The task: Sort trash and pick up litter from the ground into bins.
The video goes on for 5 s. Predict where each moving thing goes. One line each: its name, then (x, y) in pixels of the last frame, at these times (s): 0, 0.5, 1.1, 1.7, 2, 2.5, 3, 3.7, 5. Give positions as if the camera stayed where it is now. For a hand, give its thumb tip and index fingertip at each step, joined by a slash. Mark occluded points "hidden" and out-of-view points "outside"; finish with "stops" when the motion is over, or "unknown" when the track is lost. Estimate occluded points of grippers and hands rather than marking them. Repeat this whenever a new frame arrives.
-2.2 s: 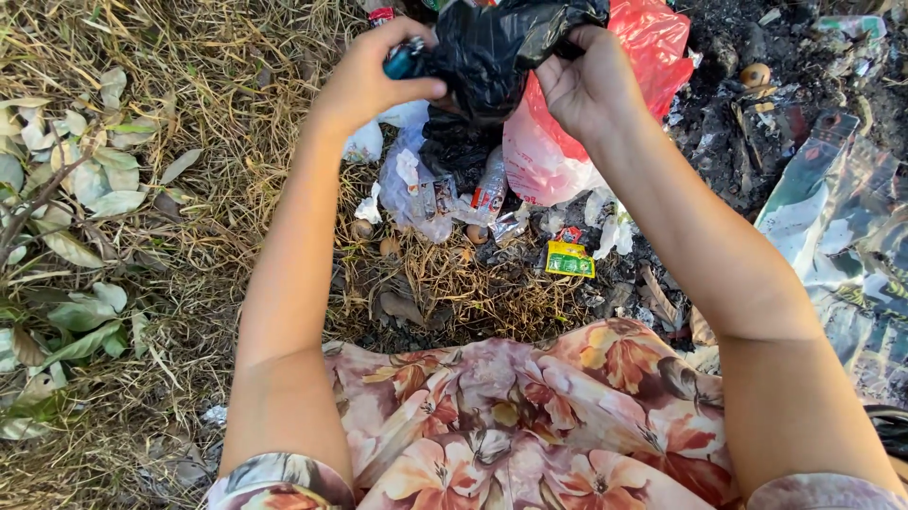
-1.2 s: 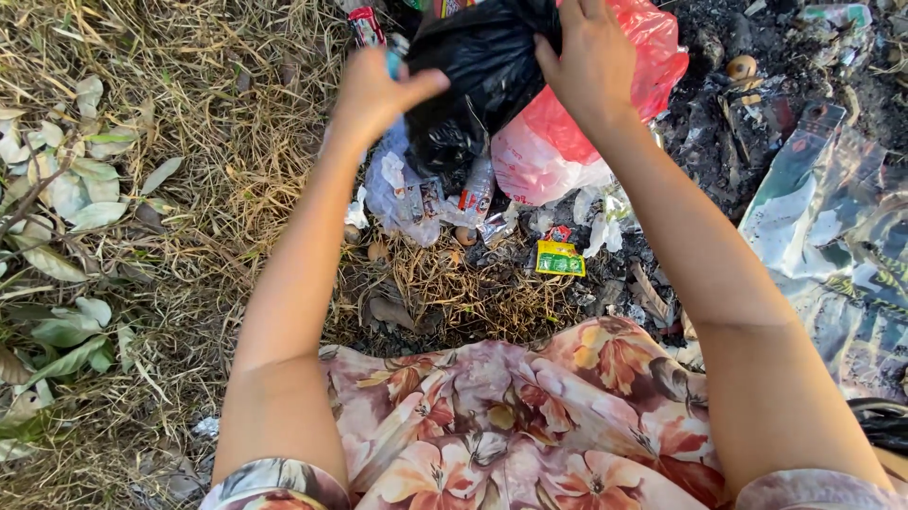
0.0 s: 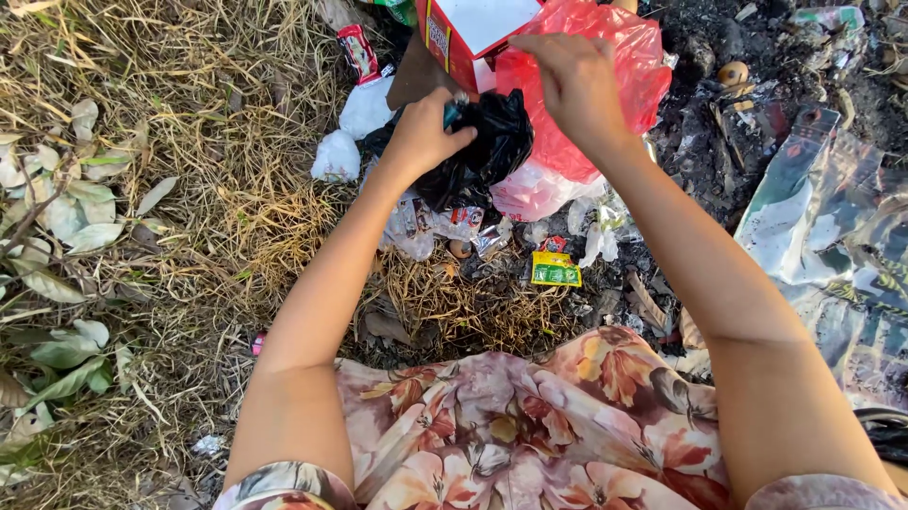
black plastic bag: (475, 146) (465, 145) (470, 141) (460, 148) (455, 138) (455, 138) (455, 138) (455, 138) hidden
teal lighter: (453, 113) (413, 90) (425, 142) (418, 120) (436, 94) (399, 137) outside hidden hidden
left hand: (472, 135)/(449, 101) (439, 117)/(430, 118) (430, 162)/(416, 134) (426, 151)/(402, 130) (444, 109)/(426, 101) (424, 120)/(396, 104) unknown
right hand: (533, 62)/(539, 63) (523, 105)/(511, 100) (521, 134)/(528, 86) (502, 155)/(507, 105) (485, 93)/(496, 90) (448, 85)/(443, 86) unknown

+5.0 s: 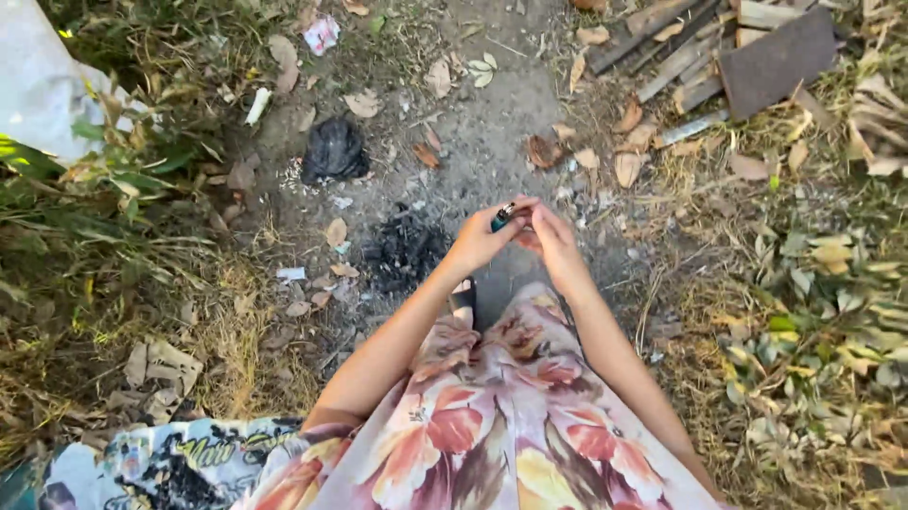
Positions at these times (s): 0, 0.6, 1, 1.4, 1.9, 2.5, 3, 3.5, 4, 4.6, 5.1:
teal lighter: (502, 218) outside outside outside outside outside outside outside outside outside outside
left hand: (524, 222)/(532, 200) outside outside outside outside outside outside outside outside outside outside
right hand: (540, 215)/(523, 202) outside outside outside outside outside outside outside outside outside outside

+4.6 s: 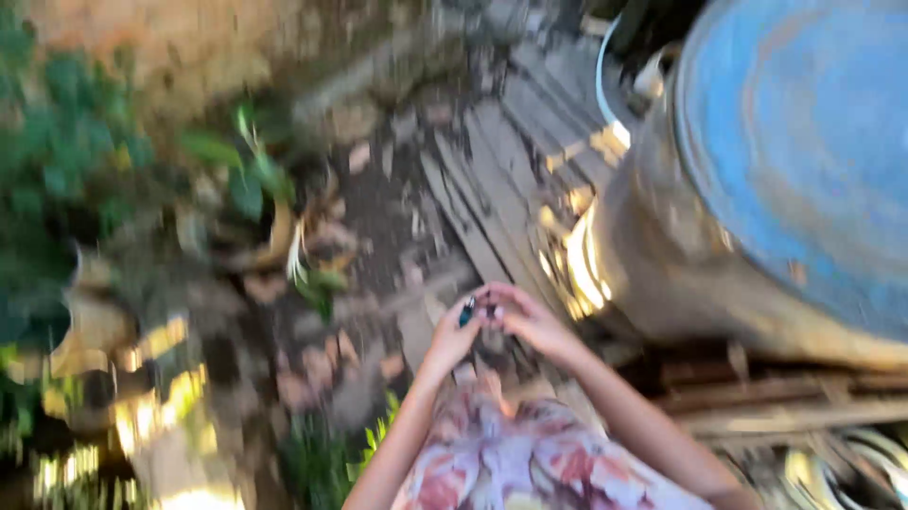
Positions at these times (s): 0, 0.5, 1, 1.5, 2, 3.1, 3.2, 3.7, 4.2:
teal lighter: (467, 312) (478, 118) outside outside outside outside outside outside outside
left hand: (483, 307)/(485, 286) (492, 117)/(500, 109) outside outside outside outside outside outside outside
right hand: (500, 314)/(489, 286) (507, 114)/(509, 99) outside outside outside outside outside (614, 2)/(619, 8) (563, 14)/(569, 27)

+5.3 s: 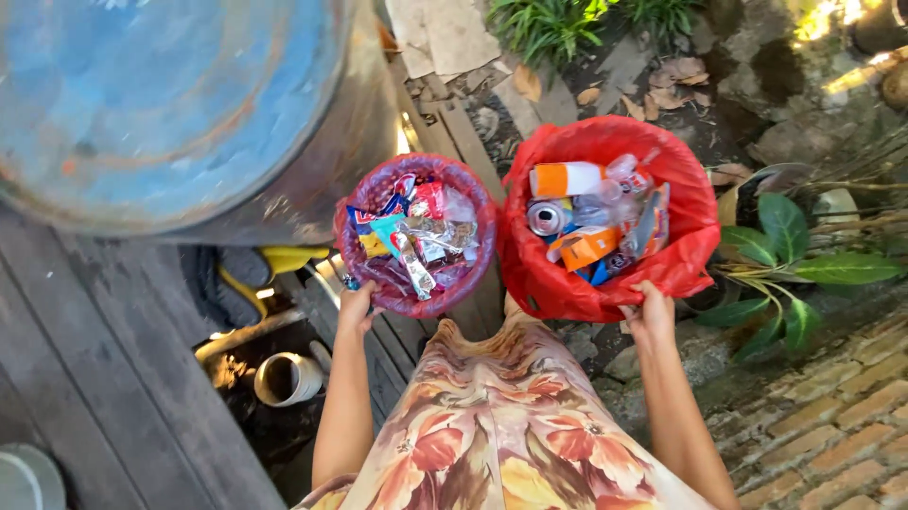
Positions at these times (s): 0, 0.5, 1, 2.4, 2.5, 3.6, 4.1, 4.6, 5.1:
teal lighter: (350, 283) (422, 183) (424, 82) outside outside outside outside outside outside
small purple bin with pink liner: (417, 234) (488, 129) (490, 25) outside outside outside outside outside outside
large bin with red liner: (607, 217) (694, 131) (673, 55) outside outside outside outside outside outside
left hand: (376, 282)/(379, 280) (446, 183)/(445, 182) (446, 78)/(436, 75) outside outside outside outside outside outside
right hand: (636, 284)/(641, 280) (704, 211)/(710, 202) (691, 130)/(693, 127) outside outside outside outside outside outside

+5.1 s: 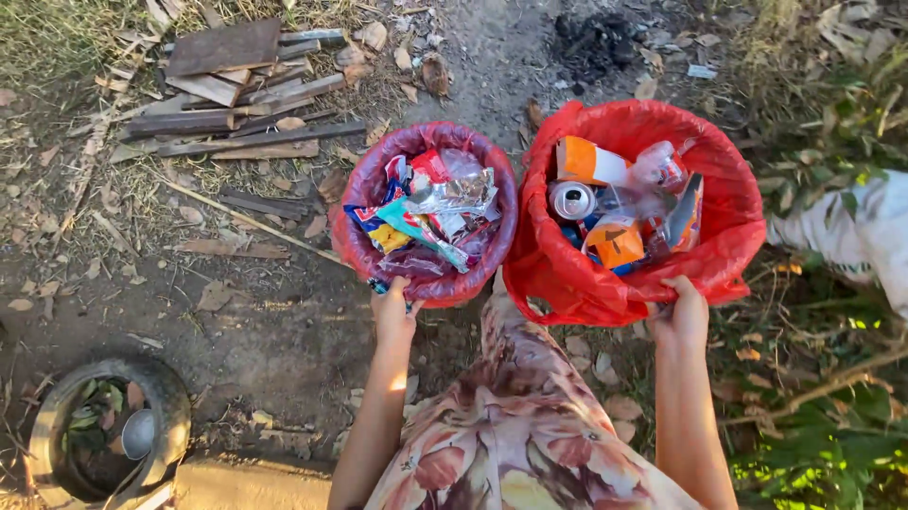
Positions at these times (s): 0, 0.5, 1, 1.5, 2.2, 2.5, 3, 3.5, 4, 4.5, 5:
teal lighter: (379, 286) (393, 100) outside outside outside outside outside outside outside outside outside
small purple bin with pink liner: (428, 214) (429, 32) outside outside outside outside outside outside outside outside outside
large bin with red liner: (636, 210) (615, 16) outside outside outside outside outside outside outside outside outside
left hand: (404, 279)/(393, 269) (418, 95)/(403, 91) outside outside outside outside outside outside outside outside outside
right hand: (668, 280)/(674, 269) (646, 92)/(649, 89) outside outside outside outside outside outside outside outside outside

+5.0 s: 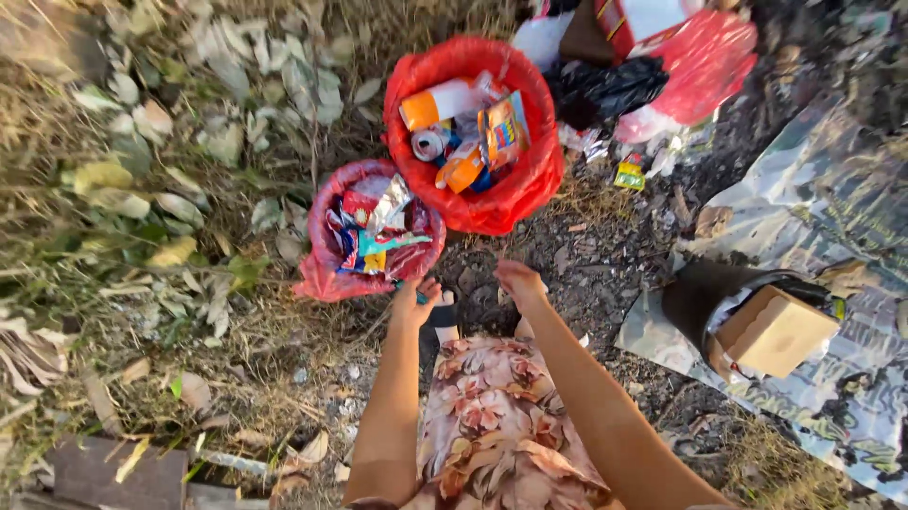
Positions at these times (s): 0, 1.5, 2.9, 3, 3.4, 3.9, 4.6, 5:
teal lighter: (421, 297) (519, 367) (515, 307) (539, 299) (725, 230) (659, 92) outside outside
left hand: (419, 272)/(422, 270) (567, 383)/(575, 346) (557, 304)/(548, 314) (578, 285)/(570, 293) (768, 238)/(770, 205) (695, 90)/(695, 78) outside outside
right hand: (504, 272)/(499, 264) (540, 434)/(520, 403) (596, 333)/(577, 319) (623, 318)/(602, 306) (815, 244)/(781, 228) outside/(902, 52) (712, 29)/(704, 36) (717, 17)/(713, 15)

